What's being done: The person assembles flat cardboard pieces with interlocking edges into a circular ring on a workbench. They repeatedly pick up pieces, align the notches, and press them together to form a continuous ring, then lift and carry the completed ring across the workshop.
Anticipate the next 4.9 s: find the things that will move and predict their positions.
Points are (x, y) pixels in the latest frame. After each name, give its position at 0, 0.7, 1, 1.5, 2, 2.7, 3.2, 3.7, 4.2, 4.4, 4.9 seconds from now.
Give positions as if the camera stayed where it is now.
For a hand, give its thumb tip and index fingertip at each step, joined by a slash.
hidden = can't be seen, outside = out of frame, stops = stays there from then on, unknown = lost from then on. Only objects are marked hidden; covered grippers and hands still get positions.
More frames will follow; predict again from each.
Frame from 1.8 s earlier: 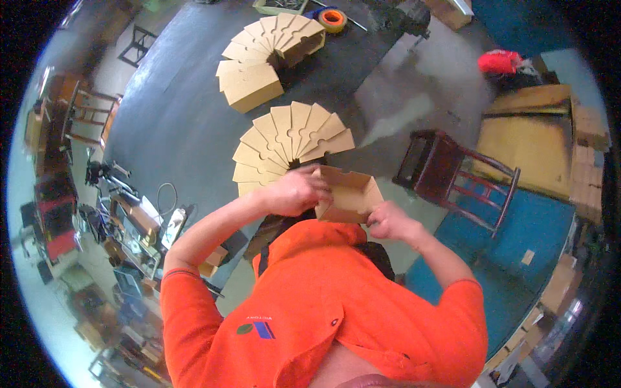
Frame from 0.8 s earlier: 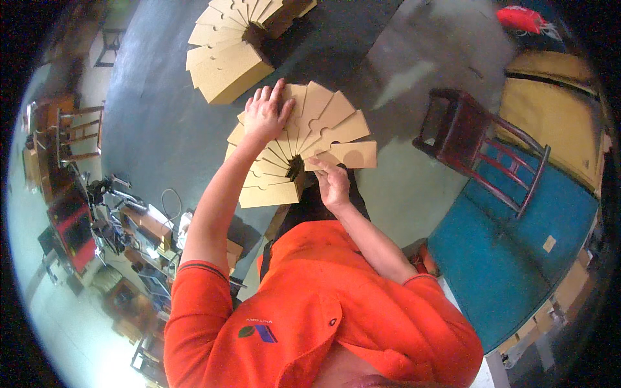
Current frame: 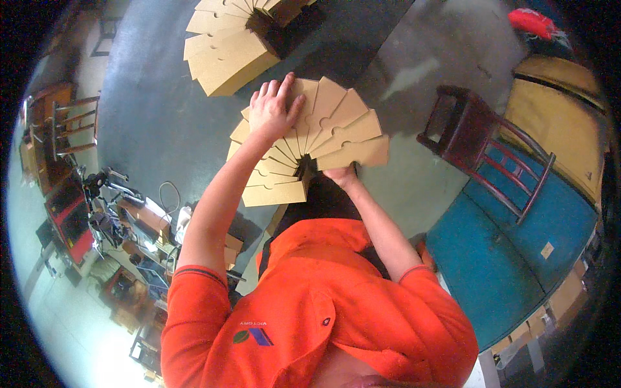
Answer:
brown cardboard box with notch: (353, 153) (329, 152) (305, 142) (306, 155) stops
brown cardboard box with notch: hidden hidden hidden (207, 290) (218, 287) (302, 278) (399, 202) (367, 39) (311, 4) stops
fan-shaped arc of nested cardboard boxes: (293, 129) (272, 134) (247, 138) (246, 145) stops
left hand: (302, 97)/(291, 72) (272, 103)/(257, 83) (231, 114)/(216, 101) (193, 260)/(190, 256) (238, 282)/(235, 283) (283, 306)/(283, 302) (231, 239)/(222, 225) (196, 166)/(187, 153) outside outside outside
right hand: (316, 162)/(316, 148) (308, 146)/(305, 141) (277, 168)/(272, 156) (322, 214)/(311, 200) (329, 253)/(316, 243) (349, 292)/(341, 284) (392, 249)/(376, 231) (328, 80)/(320, 36) (280, 21)/outside (279, 6)/outside (286, 2)/(270, 5)

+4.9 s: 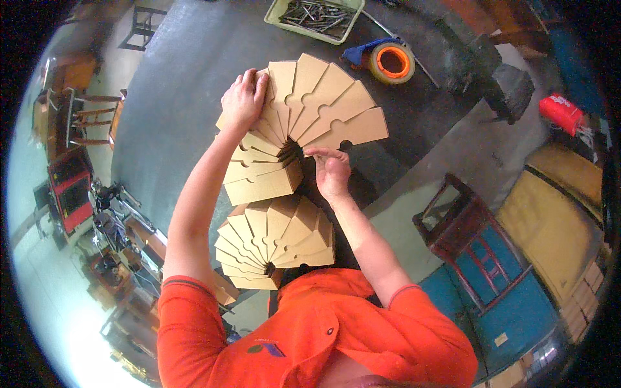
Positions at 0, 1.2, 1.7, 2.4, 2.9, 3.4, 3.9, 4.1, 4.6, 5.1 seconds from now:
brown cardboard box with notch: (347, 131) (360, 140) stops
brown cardboard box with notch: (224, 289) (224, 290) (224, 325) (376, 176) (366, 149) (359, 148) (372, 150) stops
fan-shaped arc of nested cardboard boxes: (261, 236) (261, 236) (261, 236) (261, 236) (261, 236) (261, 236) (261, 236) (261, 236) (259, 244) (248, 248)
left hand: (265, 77)/(254, 71) (236, 309)/(233, 307) (218, 361)/(219, 361) (258, 128)/(240, 98) (281, 80)/(266, 66) (284, 75)/(271, 63) (254, 93)/(242, 77) (191, 185)/(189, 175) (220, 275)/(224, 266) (223, 285)/(223, 276)
right hand: (325, 159)/(308, 151) (305, 348)/(301, 341) outside/(247, 385) (339, 243)/(346, 199) (331, 197)/(336, 154) (328, 172)/(321, 146) (320, 202)/(304, 178) (341, 250)/(338, 234) (309, 284)/(306, 261) (292, 285)/(293, 261)

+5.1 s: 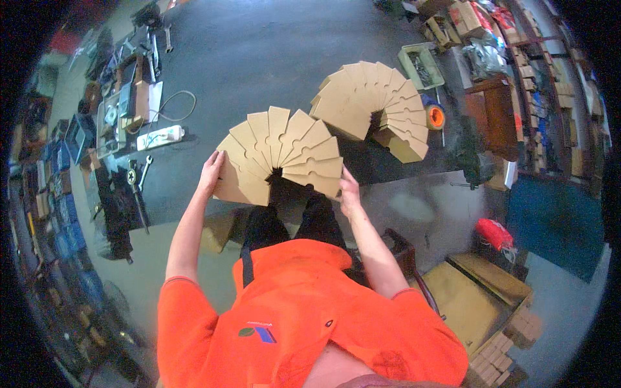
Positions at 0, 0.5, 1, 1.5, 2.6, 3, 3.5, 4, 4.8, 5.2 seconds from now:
brown cardboard box with notch: (312, 182) (318, 176) (301, 145) (297, 126) (288, 120) (294, 117) (314, 110) (319, 112) (340, 78) (340, 78)
brown cardboard box with notch: (406, 138) (406, 138) (406, 138) (406, 138) (406, 138) (392, 148) (383, 142) (400, 131) (400, 129) (397, 134)
brown cardboard box with notch: (399, 146) (399, 146) (399, 146) (399, 146) (399, 146) (378, 154) (372, 144) (393, 138) (395, 136) (391, 142)
fan-shaped arc of nested cardboard boxes: (276, 140) (269, 155) (252, 157) (258, 171) (297, 174) (301, 165) (319, 153) (336, 153) (349, 109) (349, 109)
left hand: (222, 153)/(218, 151) (232, 198)/(232, 199) (249, 221)/(254, 217) (228, 210)/(234, 206) (250, 132)/(238, 135) (266, 117)/(252, 120) (287, 109)/(272, 113) (292, 117)/(278, 125) (338, 65)/(317, 65) (334, 59)/(318, 60)
right hand: (336, 178)/(340, 162) (345, 168)/(337, 145) (318, 153)/(315, 125) (438, 108)/(431, 93) (440, 135)/(439, 122) (409, 147)/(403, 143) (428, 120)/(429, 100) (397, 67)/(381, 55) (402, 67)/(388, 60) (402, 70)/(388, 63)

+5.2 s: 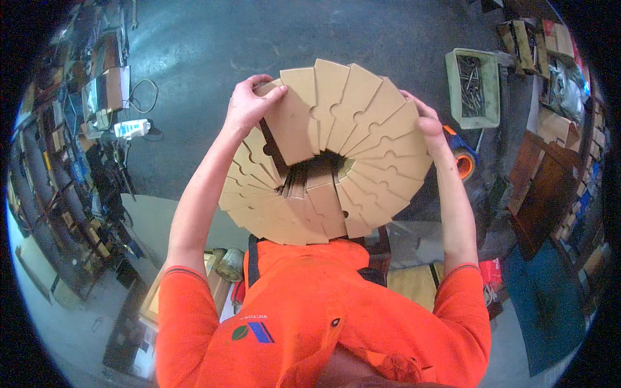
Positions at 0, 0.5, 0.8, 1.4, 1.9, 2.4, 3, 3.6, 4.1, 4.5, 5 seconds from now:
brown cardboard box with notch: (265, 153) (265, 153) (265, 153) (228, 153) (233, 162) (235, 167) (233, 163) (238, 164) (238, 163) (232, 168) (224, 174)
brown cardboard box with notch: (363, 206) (352, 210) (347, 214) (341, 212) (336, 219) (338, 224) (336, 214) (342, 220) (342, 222) (337, 224) (322, 224)
brown cardboard box with notch: (352, 210) (342, 215) (337, 219) (328, 217) (323, 225) (324, 230) (319, 219) (330, 228) (330, 230) (319, 234) (298, 233)
fan-shaped arc of nested cardboard boxes: (265, 208) (265, 208) (265, 208) (241, 206) (243, 213) (244, 219) (232, 204) (239, 209) (241, 210) (243, 223) (232, 224)
fan-shaped arc of nested cardboard boxes: (370, 118) (361, 126) (358, 135) (338, 137) (336, 140) (332, 144) (337, 135) (342, 142) (341, 143) (326, 139) (316, 155)
left hand: (283, 89)/(267, 79) (275, 92)/(263, 79) (276, 96)/(267, 82) (207, 118)/(209, 112) (210, 130)/(216, 132) (208, 139)/(217, 137) (270, 213)/(269, 203) (291, 203)/(288, 190) (292, 207)/(294, 198) (210, 165)/(203, 156) (220, 139)/(217, 133)
right hand: (412, 119)/(398, 94) (406, 135)/(392, 107) (403, 148)/(391, 118) (382, 141)/(369, 115) (383, 153)/(371, 122) (376, 144)/(361, 117) (355, 104)/(337, 94) (408, 174)/(400, 144) (400, 180)/(390, 160) (400, 126)/(385, 102) (249, 143)/(221, 126)

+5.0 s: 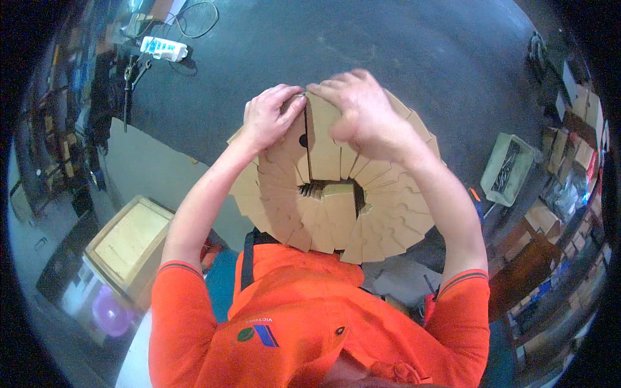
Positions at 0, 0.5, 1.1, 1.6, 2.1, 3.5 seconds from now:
brown cardboard box with notch: (293, 143) (295, 147) (297, 142) (311, 126) (312, 136) (314, 129)
brown cardboard box with notch: (353, 242) (348, 234) (356, 225) hidden hidden hidden
fan-shaped arc of nested cardboard boxes: (275, 206) (269, 203) (276, 193) (282, 169) (289, 170) (292, 165)
fan-shaped arc of nested cardboard boxes: (388, 168) (388, 162) (392, 154) (388, 146) (386, 158) (382, 152)
left hand: (304, 100)/(298, 92) (303, 104)/(301, 95) (223, 120)/(238, 114) (272, 94)/(286, 93) (282, 104)/(291, 108) (295, 99)/(305, 96)
right hand: (344, 123)/(318, 87) (327, 130)/(311, 95) (443, 100)/(417, 93) (405, 106)/(369, 98) (403, 109)/(378, 97) (410, 120)/(386, 107)

